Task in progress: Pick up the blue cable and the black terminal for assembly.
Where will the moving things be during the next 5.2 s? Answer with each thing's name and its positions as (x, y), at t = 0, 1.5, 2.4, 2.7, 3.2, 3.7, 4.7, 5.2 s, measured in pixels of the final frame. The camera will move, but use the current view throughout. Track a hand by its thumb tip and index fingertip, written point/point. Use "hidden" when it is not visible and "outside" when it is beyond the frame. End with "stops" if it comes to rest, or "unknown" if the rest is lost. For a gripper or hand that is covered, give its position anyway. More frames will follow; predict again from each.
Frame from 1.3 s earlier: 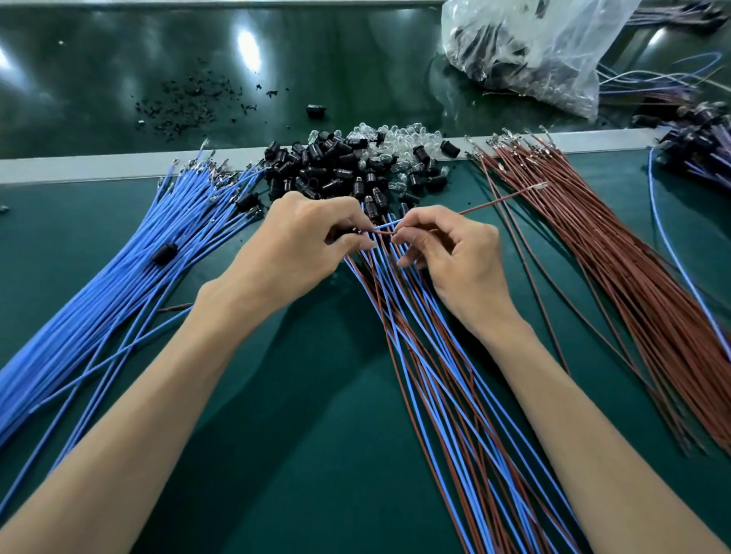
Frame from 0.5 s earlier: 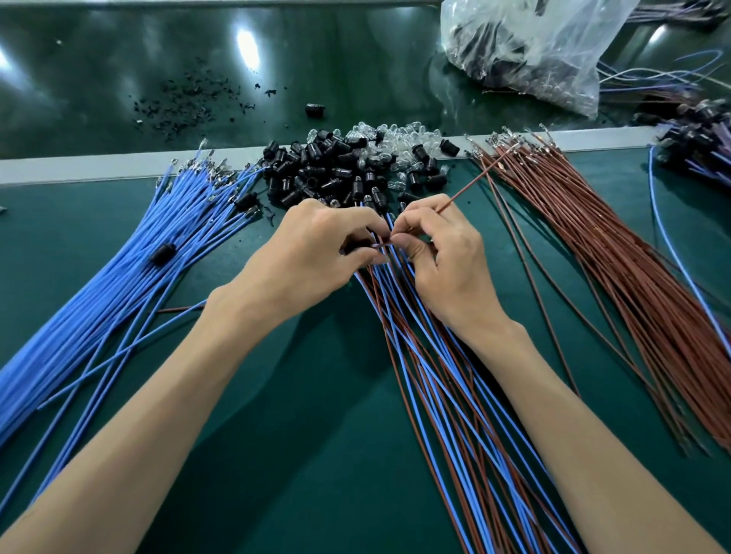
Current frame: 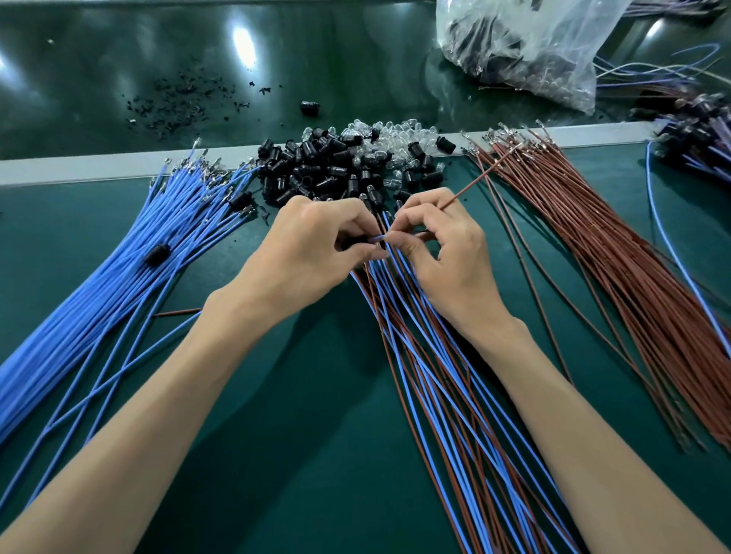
brown cable: (375, 241) (328, 255) (328, 267) (328, 267) (326, 262) (317, 267) (274, 289) (234, 320)
blue cable: (199, 315) (216, 288) (178, 338) (182, 334) (182, 337) (223, 308) (204, 327) (176, 357)
black terminal socket: (352, 241) (417, 222) (380, 246) (379, 245) (380, 236) (398, 231) (389, 243) (379, 243)
left hand: (385, 249)/(377, 237) (307, 281)/(319, 259) (367, 244)/(367, 261) (366, 239)/(364, 264) (376, 247)/(370, 258) (365, 253)/(355, 267) (354, 245)/(352, 265) (373, 240)/(379, 256)
right hand: (388, 233)/(391, 232) (413, 228)/(422, 213) (378, 257)/(387, 236) (377, 258)/(384, 235) (378, 247)/(385, 218) (390, 239)/(394, 214) (384, 253)/(390, 231) (378, 252)/(385, 229)

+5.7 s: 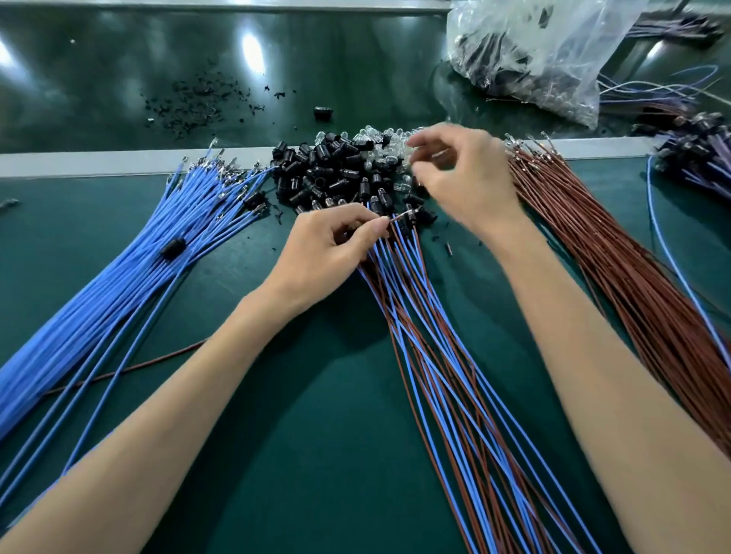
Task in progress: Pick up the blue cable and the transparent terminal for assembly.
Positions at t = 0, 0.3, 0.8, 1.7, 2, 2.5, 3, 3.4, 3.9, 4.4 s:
brown cable: (211, 339) (224, 329) (225, 329) (248, 299) (249, 296) (248, 292) (246, 294) (244, 294) (242, 298) (239, 301)
blue cable: (188, 371) (186, 369) (186, 370) (205, 350) (206, 348) (202, 350) (194, 356) stops
black terminal socket: (345, 235) (351, 238) (349, 239) (353, 242) (352, 240) (356, 250) stops
small transparent terminal: hidden hidden (401, 168) (413, 227) (410, 234) (414, 238) (400, 245) stops
left hand: (383, 219)/(388, 235) (383, 227)/(389, 233) (384, 227)/(384, 238) (392, 232)/(396, 233) (391, 231)/(394, 240) (393, 241)/(394, 263) (392, 243)/(398, 263) (394, 245)/(393, 271) (394, 245)/(393, 272) (391, 244)/(397, 262)
right hand: (420, 167)/(403, 146) (409, 186)/(395, 171) (404, 166)/(401, 165) (408, 222)/(420, 228) (419, 240)/(411, 232) (413, 233)/(406, 222) (399, 255)/(399, 240) (398, 259)/(400, 239) (397, 259)/(402, 236) (402, 253)/(398, 236)

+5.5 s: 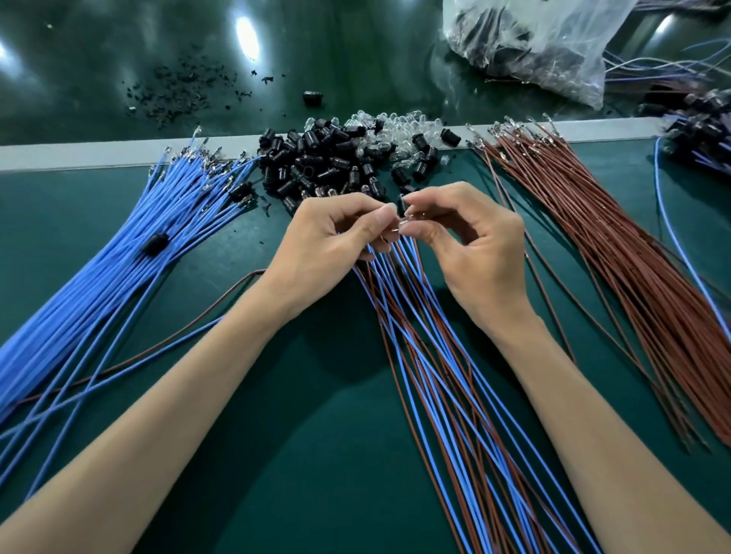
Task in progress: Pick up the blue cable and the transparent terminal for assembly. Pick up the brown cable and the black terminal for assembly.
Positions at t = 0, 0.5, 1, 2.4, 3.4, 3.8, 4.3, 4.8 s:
brown cable: (219, 302) (196, 307) (171, 310) (207, 302) (354, 363) (329, 376) (324, 383) (324, 383)
blue cable: (183, 339) (155, 348) (135, 348) (137, 305) (404, 382) (352, 387) (340, 381) (340, 381)
black terminal socket: hidden (351, 257) (339, 266) (384, 235) (400, 178) (395, 186) stops
small transparent terminal: (403, 218) (401, 223) (386, 238) (400, 228) (399, 165) (397, 176) stops
black terminal socket: hidden hidden hidden hidden hidden hidden (360, 208) (373, 231)
left hand: (391, 208)/(403, 223) (401, 220)/(401, 247) (388, 241)/(384, 260) (377, 240)/(374, 269) (436, 244)/(430, 281) (389, 272)/(352, 304) (377, 211)/(377, 211) (396, 224)/(373, 248)
right hand: (399, 218)/(404, 195) (394, 226)/(407, 204) (381, 247)/(383, 221) (397, 227)/(399, 218) (413, 179)/(418, 171) (411, 195)/(418, 188) (443, 205)/(458, 215) (514, 243)/(527, 249)

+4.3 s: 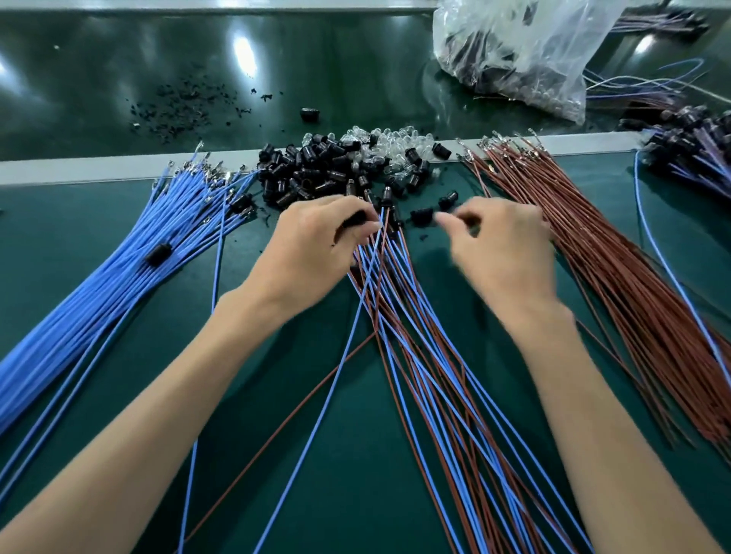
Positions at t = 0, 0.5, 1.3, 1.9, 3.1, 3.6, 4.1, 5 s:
black terminal socket: (355, 218) (368, 240) (401, 241) (371, 229) (381, 241) (372, 237) (374, 241) (377, 247)
brown cable: (515, 271) (514, 267) (467, 207) (442, 204) (506, 191) (470, 205) (405, 232) (340, 281)
left hand: (371, 221)/(371, 221) (389, 234)/(368, 256) (442, 264)/(407, 260) (387, 236)/(381, 261) (402, 248)/(400, 270) (393, 238)/(385, 267) (396, 244)/(378, 265) (395, 251)/(366, 272)
right hand: (434, 215)/(448, 224) (502, 251)/(515, 256) (496, 151)/(493, 163) (455, 181)/(449, 192) (404, 210)/(403, 207) (472, 179)/(451, 201) (417, 201)/(415, 221) (389, 231)/(394, 234)

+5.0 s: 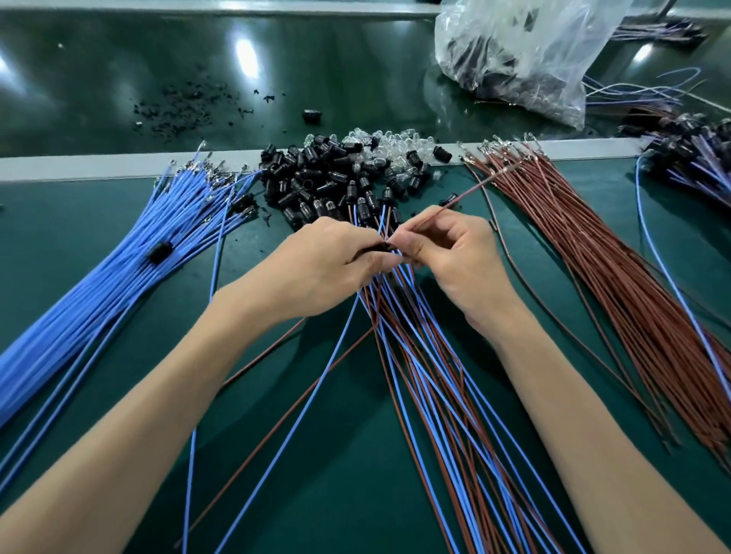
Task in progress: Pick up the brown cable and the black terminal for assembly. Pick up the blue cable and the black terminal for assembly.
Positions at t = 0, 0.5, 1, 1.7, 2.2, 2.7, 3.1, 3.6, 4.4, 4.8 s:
black terminal socket: (378, 248) (382, 254) (385, 259) (341, 269) (360, 240) (323, 215) (348, 229) (359, 233) (364, 232) (369, 228)
brown cable: (343, 280) (332, 288) (323, 294) (300, 287) (321, 271) (268, 261) (303, 268) hidden hidden hidden
blue cable: (211, 299) (211, 299) (223, 303) (448, 210) (434, 182) (485, 172) (493, 186) (499, 199) (505, 196) (510, 200)
right hand: (391, 232)/(396, 235) (197, 250)/(239, 241) (250, 197)/(247, 224) (501, 181)/(498, 184) (439, 169)/(412, 172) (416, 191)/(437, 185) (389, 206)/(414, 198) (384, 207)/(415, 205) (382, 207)/(411, 204) (388, 210)/(414, 207)

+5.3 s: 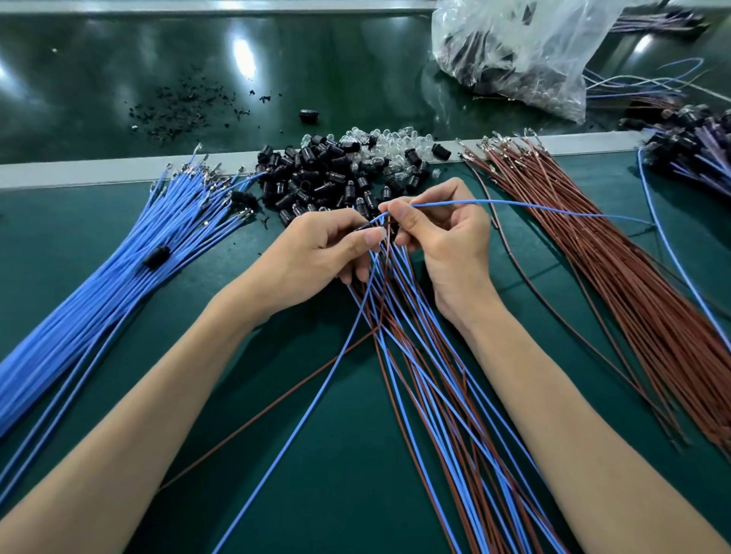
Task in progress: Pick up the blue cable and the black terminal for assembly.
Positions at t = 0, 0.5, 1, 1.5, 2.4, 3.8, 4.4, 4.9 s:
black terminal socket: (365, 227) (368, 235) (367, 223) (371, 223) (370, 232) (367, 242) (368, 245) (362, 241)
blue cable: (512, 202) (510, 201) (520, 209) (526, 210) (519, 198) (522, 229) (520, 224) (515, 226)
left hand: (384, 230)/(373, 254) (386, 239)/(379, 254) (374, 229)/(362, 226) (374, 228)/(372, 223) (377, 243)/(369, 228) (376, 257)/(368, 240) (378, 259)/(371, 241) (375, 251)/(371, 237)
right hand: (386, 205)/(416, 206) (371, 220)/(382, 215) (374, 220)/(385, 219) (378, 214)/(387, 220) (373, 224)/(377, 224) (369, 244)/(391, 225) (371, 235)/(386, 235) (365, 233)/(378, 231)

